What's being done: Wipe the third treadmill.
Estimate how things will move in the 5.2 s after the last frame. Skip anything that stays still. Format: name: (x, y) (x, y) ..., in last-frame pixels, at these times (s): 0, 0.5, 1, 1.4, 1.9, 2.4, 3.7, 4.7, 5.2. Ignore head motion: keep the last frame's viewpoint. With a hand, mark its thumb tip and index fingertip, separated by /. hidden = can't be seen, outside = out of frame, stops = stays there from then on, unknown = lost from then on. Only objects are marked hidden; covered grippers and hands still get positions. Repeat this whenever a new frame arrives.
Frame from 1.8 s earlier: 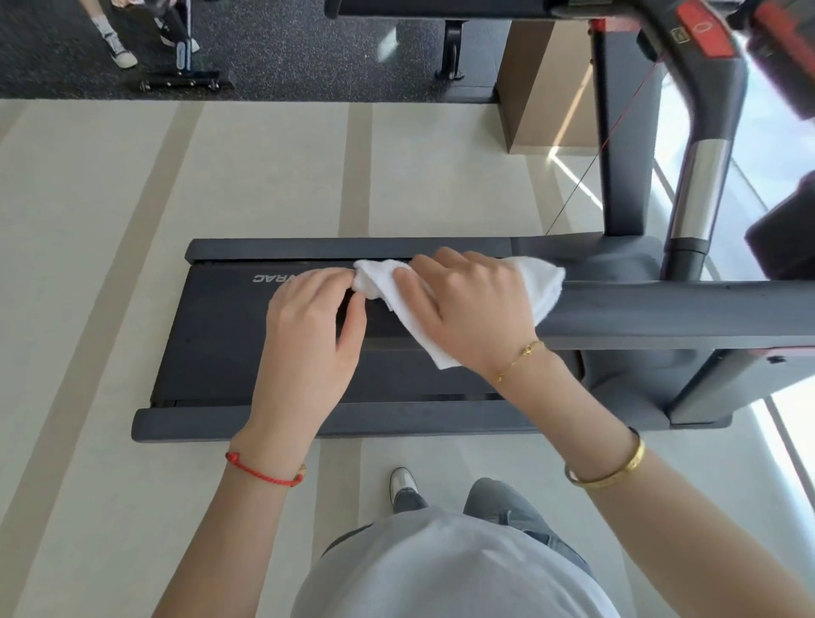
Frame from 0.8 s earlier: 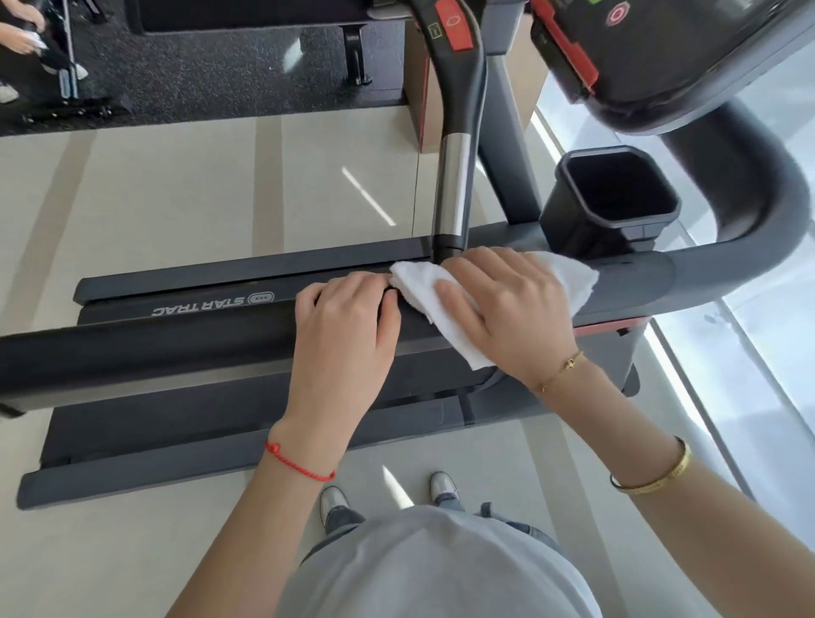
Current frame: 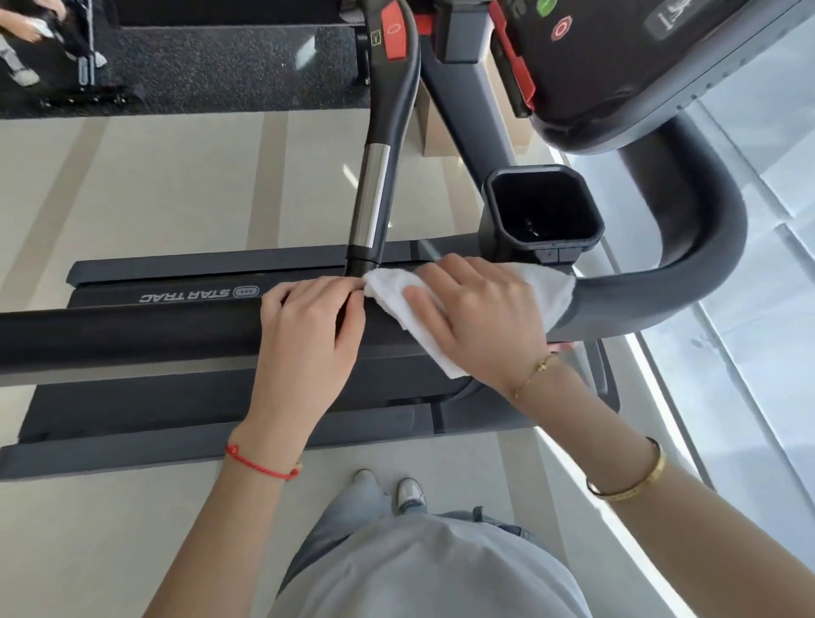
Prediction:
white cleaning cloth: (414, 303) (387, 302) (368, 307) (249, 321) outside outside (430, 300) (518, 190) (519, 191)
left hand: (351, 294)/(360, 292) (347, 297)/(352, 302) (301, 304)/(314, 292) (182, 309)/(197, 293) outside outside (354, 285)/(365, 275) (507, 205)/(486, 202) (505, 209)/(484, 198)
right hand: (424, 275)/(440, 289) (400, 275)/(420, 297) (373, 287)/(392, 286) (241, 303)/(276, 288) outside/(55, 300) outside/(25, 304) (438, 284)/(450, 282) (524, 182)/(511, 158) (524, 184)/(510, 160)

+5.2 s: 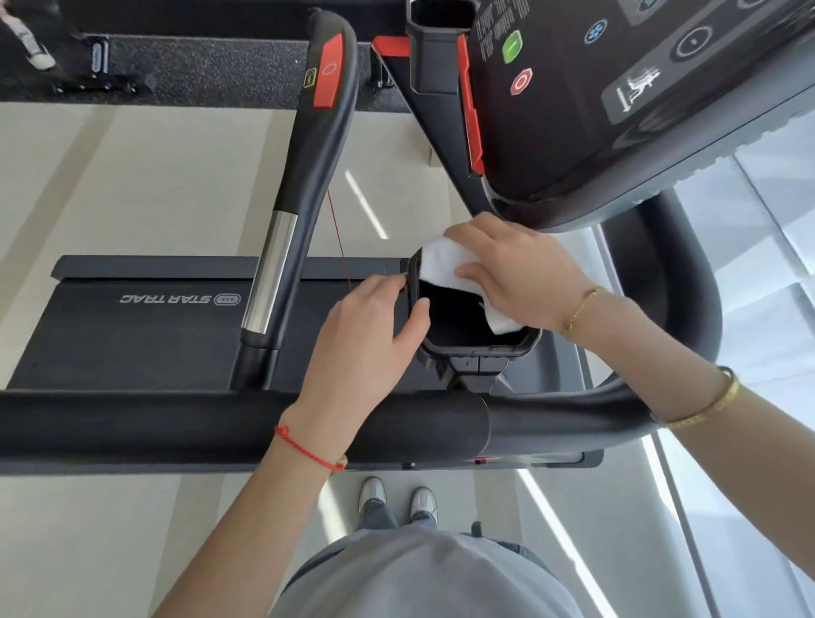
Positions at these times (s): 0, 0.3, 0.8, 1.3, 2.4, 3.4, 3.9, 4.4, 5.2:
white cleaning cloth: (455, 268) (470, 269) (494, 273) (460, 272) (516, 323) (492, 349) (466, 271) (463, 272) (500, 273)
left hand: (423, 299)/(410, 276) (423, 298)/(413, 278) (425, 298)/(417, 284) (422, 297)/(414, 281) (393, 293)/(406, 291) (414, 308)/(411, 276) (427, 306)/(408, 256) (428, 307)/(411, 254) (427, 306)/(414, 255)
right hand: (459, 262)/(448, 230) (479, 270)/(474, 226) (502, 280)/(519, 247) (485, 287)/(455, 243) (529, 324)/(517, 270) (505, 334)/(488, 315) (476, 264)/(474, 243) (475, 269)/(460, 232) (494, 279)/(512, 250)

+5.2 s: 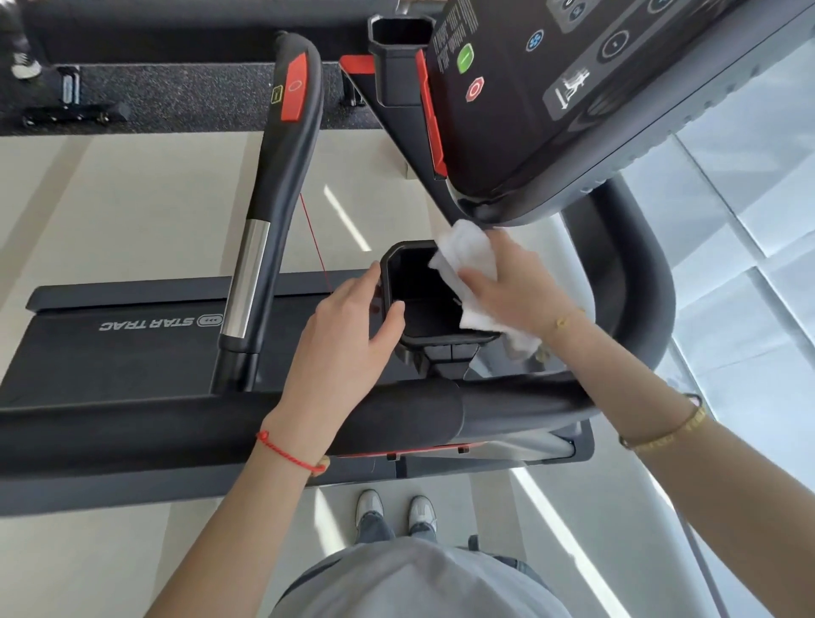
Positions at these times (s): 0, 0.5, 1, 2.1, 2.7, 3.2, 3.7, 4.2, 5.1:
white cleaning cloth: (469, 265) (444, 266) (433, 266) (481, 285) (438, 350) (430, 325) (416, 266) (404, 293) (466, 261)
left hand: (399, 298)/(385, 251) (399, 298)/(385, 250) (398, 298)/(381, 251) (396, 298)/(378, 252) (377, 313)/(381, 290) (376, 308)/(386, 294) (396, 306)/(383, 281) (395, 313)/(385, 321) (399, 309)/(381, 268)
right hand: (463, 270)/(479, 242) (456, 271)/(447, 226) (457, 276)/(436, 249) (489, 294)/(496, 276) (447, 350)/(450, 338) (430, 323)/(442, 317) (421, 259)/(408, 236) (399, 277)/(372, 278) (461, 263)/(470, 226)

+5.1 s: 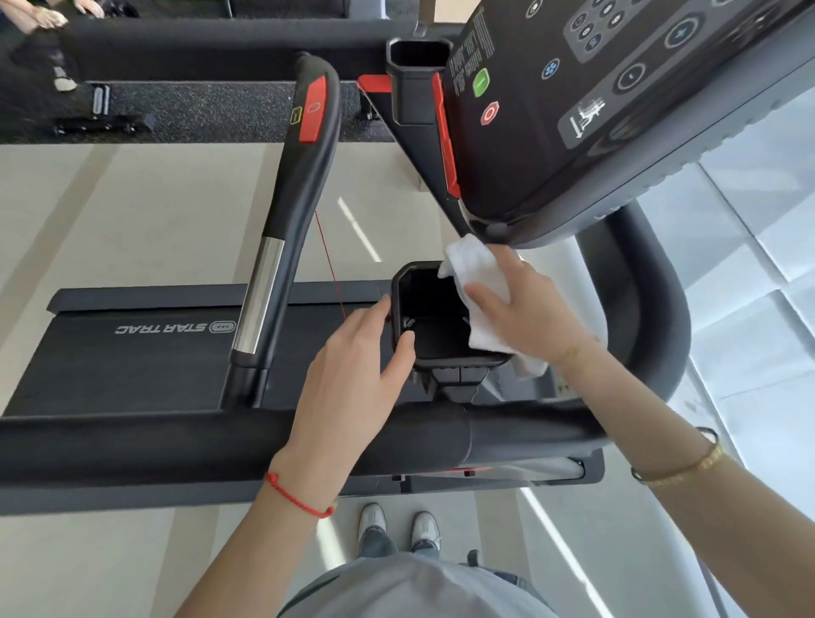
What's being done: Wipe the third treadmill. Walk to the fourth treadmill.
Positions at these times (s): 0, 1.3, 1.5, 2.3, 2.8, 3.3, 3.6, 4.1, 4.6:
white cleaning cloth: (476, 283) (36, 601) outside outside outside outside outside outside outside
left hand: (408, 330)/(392, 288) outside outside outside outside outside outside outside outside
right hand: (472, 285)/(481, 248) (43, 614)/outside outside outside outside outside outside outside outside

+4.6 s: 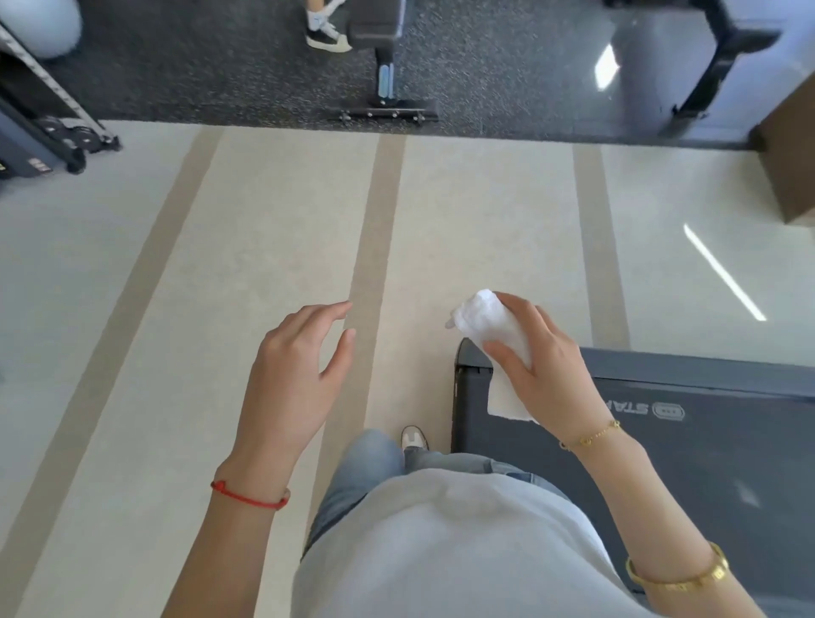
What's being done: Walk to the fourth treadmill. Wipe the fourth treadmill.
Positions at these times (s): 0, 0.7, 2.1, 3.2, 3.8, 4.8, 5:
white cleaning cloth: (494, 334) (545, 150) outside outside outside outside outside
left hand: (345, 334)/(347, 310) (449, 93)/(459, 85) outside outside outside outside outside
right hand: (492, 341)/(492, 298) (539, 151)/(557, 130) outside outside outside outside outside

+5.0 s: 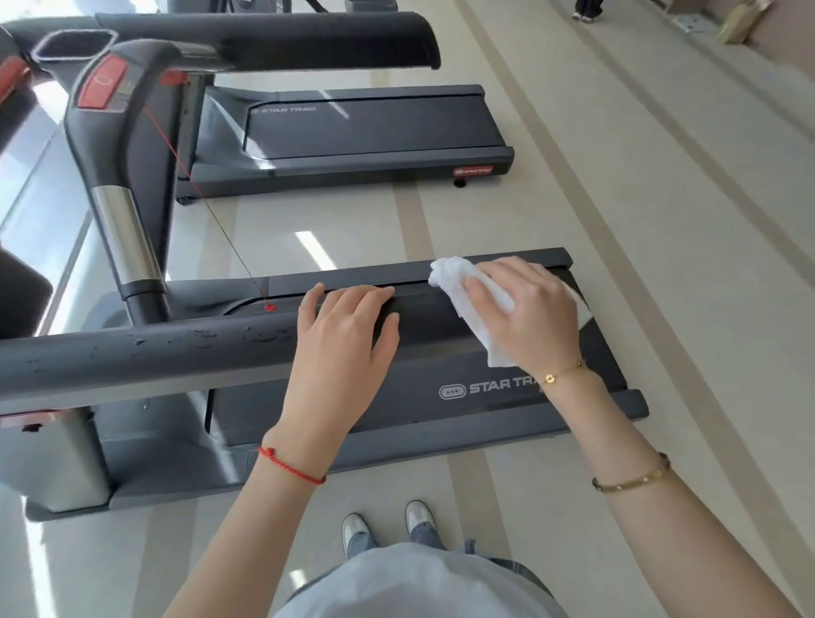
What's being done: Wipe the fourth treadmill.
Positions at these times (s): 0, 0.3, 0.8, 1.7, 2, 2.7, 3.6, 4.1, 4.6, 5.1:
white cleaning cloth: (474, 293) (499, 306) (490, 296) (145, 345) (143, 337) (84, 354) outside outside outside outside
left hand: (386, 315)/(385, 298) (413, 316)/(407, 294) (411, 315)/(405, 293) (35, 360)/(48, 331) outside/(24, 338) (15, 363)/(28, 336) outside outside outside outside
right hand: (474, 274)/(475, 282) (499, 294)/(497, 282) (488, 289)/(488, 285) (135, 335)/(159, 310) (130, 328)/(163, 317) (77, 351)/(104, 320) outside outside outside outside

